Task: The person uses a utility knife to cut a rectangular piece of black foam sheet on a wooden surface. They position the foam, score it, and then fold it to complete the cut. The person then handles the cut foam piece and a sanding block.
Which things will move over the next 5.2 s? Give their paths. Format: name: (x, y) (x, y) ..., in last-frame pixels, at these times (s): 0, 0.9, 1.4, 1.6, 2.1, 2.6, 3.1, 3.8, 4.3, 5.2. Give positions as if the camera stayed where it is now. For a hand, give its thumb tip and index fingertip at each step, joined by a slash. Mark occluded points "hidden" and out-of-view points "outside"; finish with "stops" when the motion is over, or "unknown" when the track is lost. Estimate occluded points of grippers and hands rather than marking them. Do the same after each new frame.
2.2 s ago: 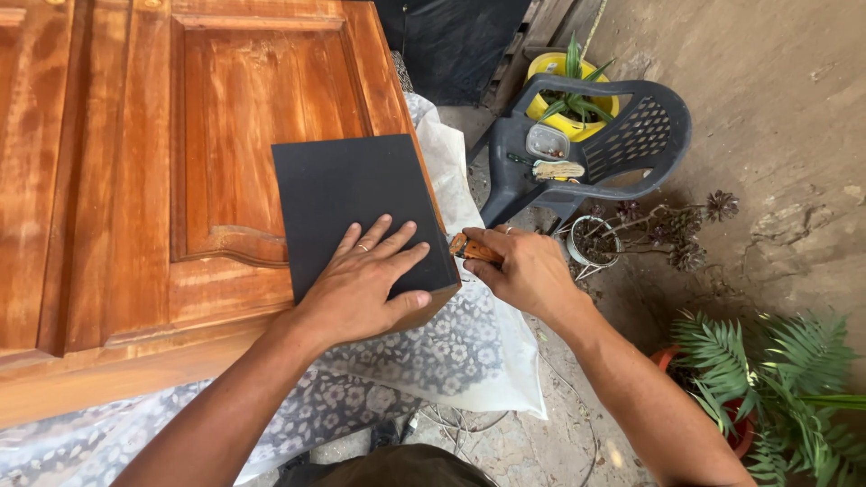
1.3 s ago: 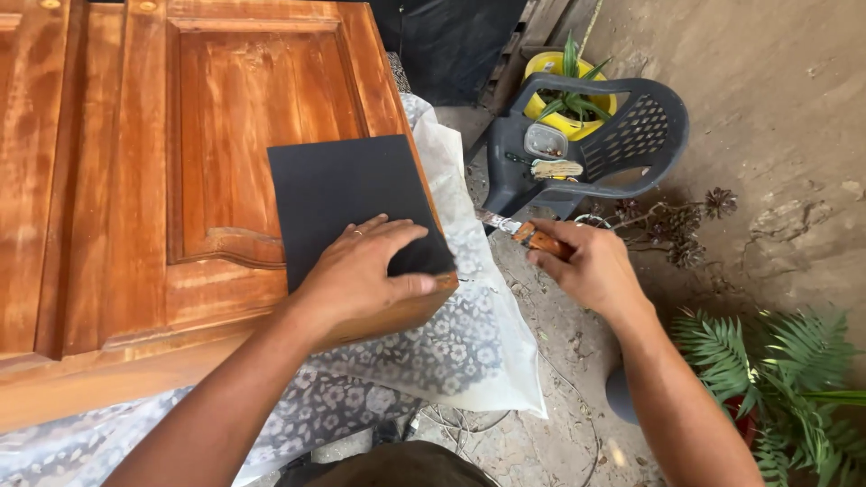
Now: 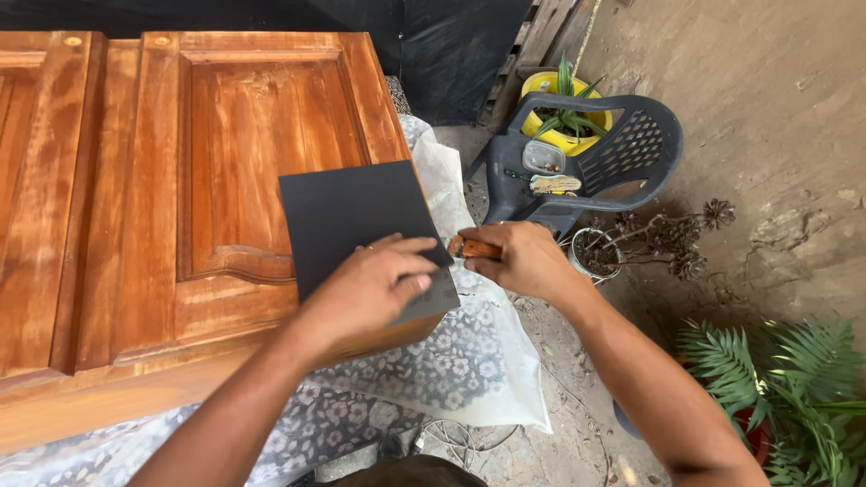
orange utility knife: (472, 248) (467, 234) (538, 222) (535, 237) (473, 242) (455, 216) (452, 208) (472, 195) (477, 183) (464, 276)
large black sandpaper sheet: (363, 241) (366, 245) (368, 245) (367, 243) (357, 225) (365, 238) (365, 246) (367, 255) (367, 255) (387, 215)
left hand: (427, 280)/(438, 280) (433, 285)/(403, 239) (451, 326)/(411, 241) (451, 274)/(414, 241) (398, 212)/(403, 224) (450, 309)/(428, 262) (433, 257)/(414, 220) (415, 225)/(390, 178) (413, 229)/(387, 177) (350, 263)/(359, 233)
right hand: (467, 267)/(460, 237) (466, 251)/(459, 222) (530, 241)/(531, 211) (532, 258)/(532, 225) (470, 260)/(460, 231) (451, 231)/(444, 203) (450, 224)/(443, 194) (458, 202)/(452, 194) (472, 199)/(474, 171) (460, 217)/(438, 212)

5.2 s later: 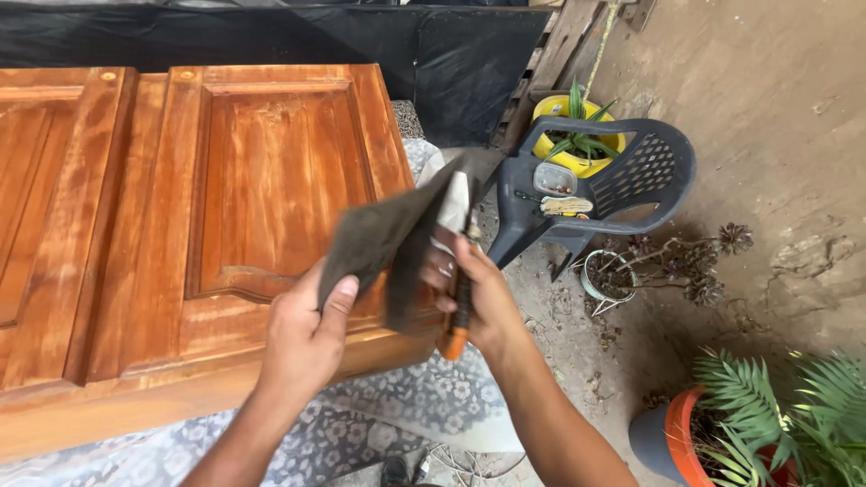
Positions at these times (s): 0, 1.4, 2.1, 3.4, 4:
orange utility knife: (461, 295) (391, 201) (640, 318) (559, 291) (360, 300)
large black sandpaper sheet: (384, 235) (11, 249) (568, 289) (547, 202) (324, 213)
black sandpaper strip: (422, 257) (340, 276) (340, 276) (340, 276) outside
left hand: (348, 281)/(358, 252) outside (542, 366)/(564, 346) (359, 331)/(306, 267) outside
right hand: (457, 238)/(438, 232) (364, 211)/(399, 170) (611, 310)/(622, 296) (565, 254)/(567, 240) (352, 260)/(357, 203)

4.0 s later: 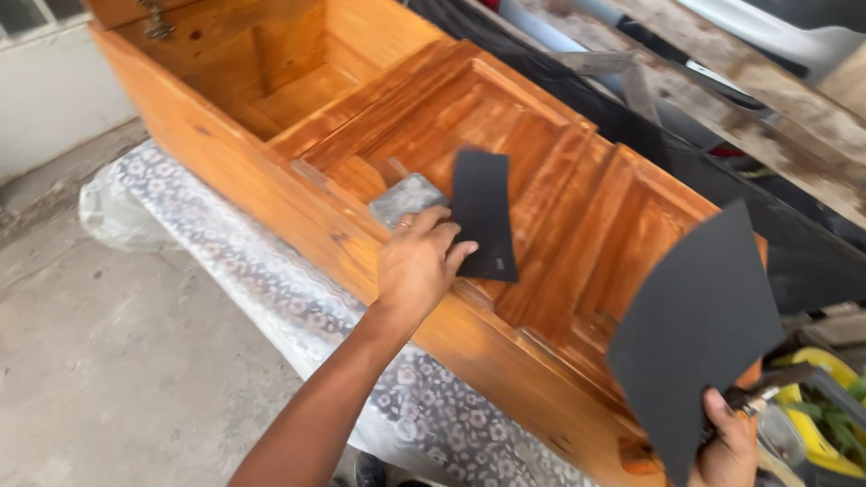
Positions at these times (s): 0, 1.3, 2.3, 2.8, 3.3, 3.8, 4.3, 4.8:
orange utility knife: (701, 427) (17, 138) (223, 11) (419, 61) (443, 113) (443, 113) (443, 113) hidden
large black sandpaper sheet: (695, 331) outside outside (437, 41) (451, 97) (451, 97) (451, 97) hidden
left hand: (472, 243)/(455, 237) outside outside unknown
right hand: (714, 391)/(744, 352) outside outside (430, 51)/(430, 60) (435, 148)/(430, 154) (379, 1)/outside outside outside

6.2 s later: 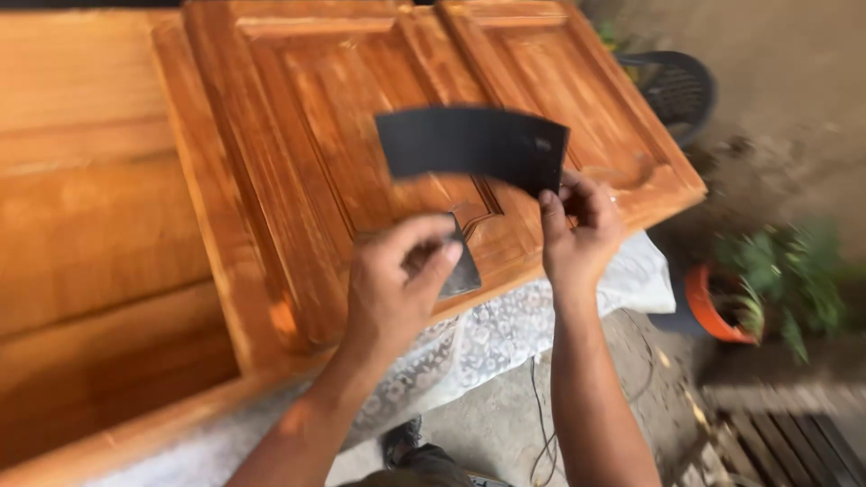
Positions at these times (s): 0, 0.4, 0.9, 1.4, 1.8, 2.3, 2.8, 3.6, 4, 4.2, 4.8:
black sandpaper strip: (474, 145) (358, 234) (355, 292) (360, 253) (351, 224) (375, 204) (408, 295) (436, 312) (444, 270) (434, 273) (419, 294)
gray sanding block: (455, 262) (445, 259) (415, 319) (397, 333) (391, 308) (415, 303) (425, 339) (444, 332) (456, 300) (449, 309) (428, 313)
left hand: (457, 250)/(449, 225) (374, 253)/(354, 225) (279, 271)/(345, 251) (376, 294)/(347, 255) (373, 287)/(337, 246) (367, 292)/(351, 258) (386, 296)/(380, 269) (393, 316)/(392, 289) (421, 304)/(402, 263) (423, 292)/(402, 253) (401, 291)/(380, 246)
right hand: (536, 193)/(552, 179) (416, 322)/(446, 230) (443, 352)/(434, 255) (426, 350)/(401, 292) (433, 337)/(421, 238) (455, 231)/(423, 220) (466, 372)/(431, 263) (478, 368)/(455, 298) (462, 281)/(468, 276) (454, 274)/(436, 258) (437, 271)/(411, 245)

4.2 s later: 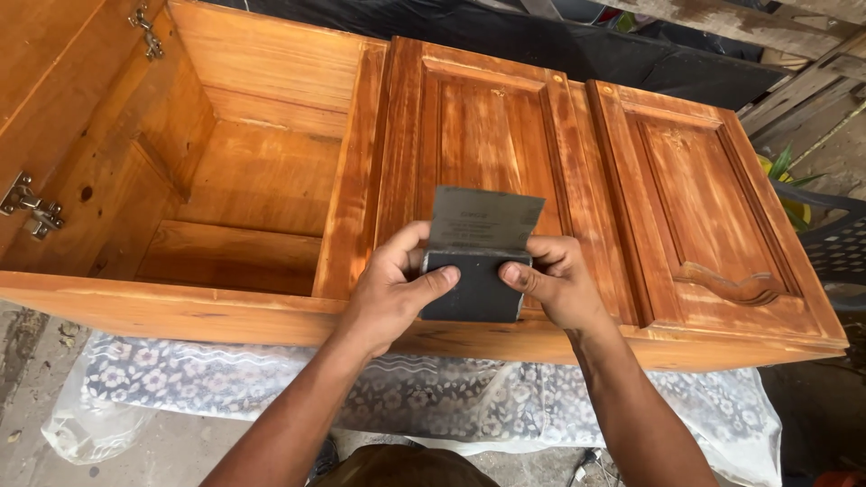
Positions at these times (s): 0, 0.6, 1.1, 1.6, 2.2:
black sandpaper strip: (478, 260) (459, 277) (449, 264) (415, 258) (394, 266)
gray sanding block: (475, 284) (459, 286) (451, 272) (416, 265) (395, 268)
left hand: (462, 270)/(459, 234) (445, 266)/(444, 223) (424, 252)/(422, 233) (404, 253)/(409, 231) (386, 267)/(396, 229)
right hand: (494, 267)/(485, 248) (483, 263)/(470, 234) (452, 326)/(480, 216) (425, 303)/(415, 231) (412, 297)/(407, 258)

